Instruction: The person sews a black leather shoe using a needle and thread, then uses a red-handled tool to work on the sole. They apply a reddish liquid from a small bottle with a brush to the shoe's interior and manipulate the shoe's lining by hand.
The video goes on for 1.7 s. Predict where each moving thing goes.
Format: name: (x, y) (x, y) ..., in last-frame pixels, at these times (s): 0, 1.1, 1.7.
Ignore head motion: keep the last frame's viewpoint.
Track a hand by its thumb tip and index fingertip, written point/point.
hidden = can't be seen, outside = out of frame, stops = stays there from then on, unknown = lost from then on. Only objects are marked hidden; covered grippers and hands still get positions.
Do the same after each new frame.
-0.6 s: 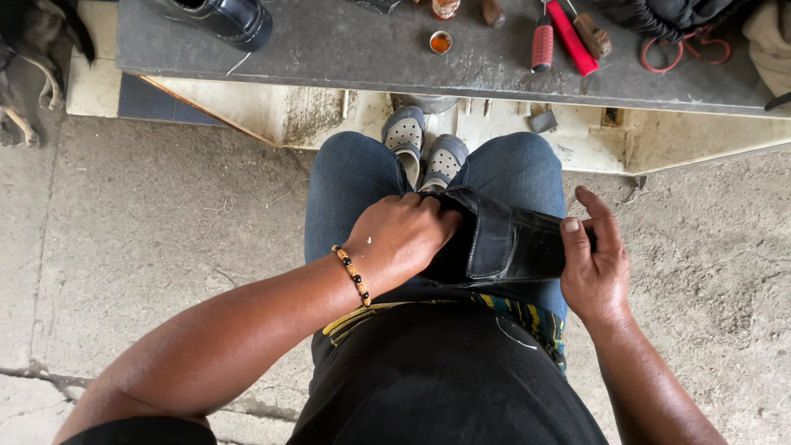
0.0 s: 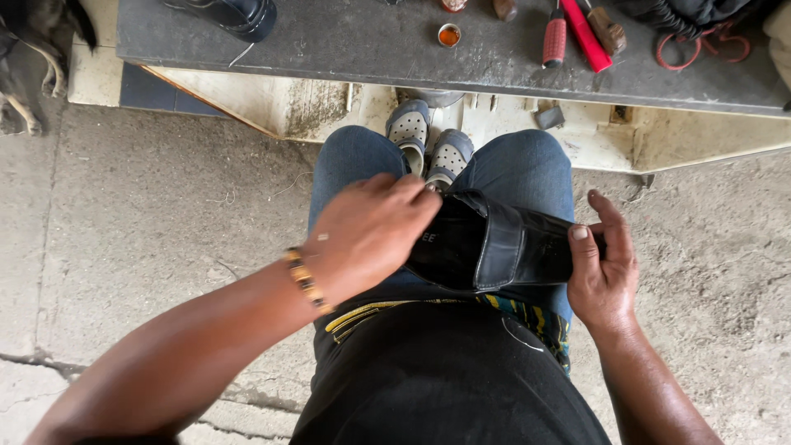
left hand: (415, 212)/(420, 211) (387, 278)/(422, 256) (407, 275)/(432, 266)

